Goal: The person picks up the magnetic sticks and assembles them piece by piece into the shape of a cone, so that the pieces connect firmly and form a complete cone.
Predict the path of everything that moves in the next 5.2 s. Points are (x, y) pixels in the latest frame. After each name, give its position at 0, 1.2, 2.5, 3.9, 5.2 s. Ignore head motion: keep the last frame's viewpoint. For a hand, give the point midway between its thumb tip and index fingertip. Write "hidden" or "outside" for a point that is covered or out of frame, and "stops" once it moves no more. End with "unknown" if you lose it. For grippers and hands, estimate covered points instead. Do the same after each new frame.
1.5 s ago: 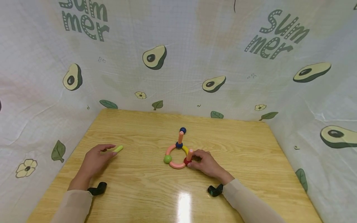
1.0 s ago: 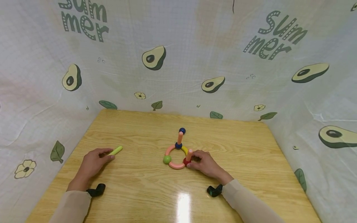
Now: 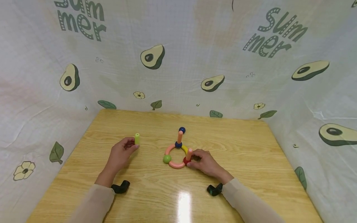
light green magnetic stick: (137, 140) (166, 151) (168, 154) stops
left hand: (137, 144) (170, 156) (171, 163) stops
right hand: (187, 162) (187, 162) (187, 164) (186, 130) (185, 130)

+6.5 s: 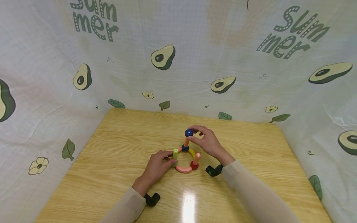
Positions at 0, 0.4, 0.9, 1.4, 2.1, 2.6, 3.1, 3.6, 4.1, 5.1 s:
dark blue magnetic ball: (189, 133) (188, 134) (185, 140) (183, 142) (183, 144) (183, 143) (183, 144) (183, 144) (183, 144) (186, 146)
left hand: (178, 159) (178, 157) (180, 155) (180, 155) (180, 155) (180, 155) (180, 155) (180, 154) (183, 145) (189, 146)
right hand: (188, 134) (188, 135) (185, 141) (183, 144) (183, 146) (183, 146) (190, 142) (199, 153) (198, 158) (190, 155)

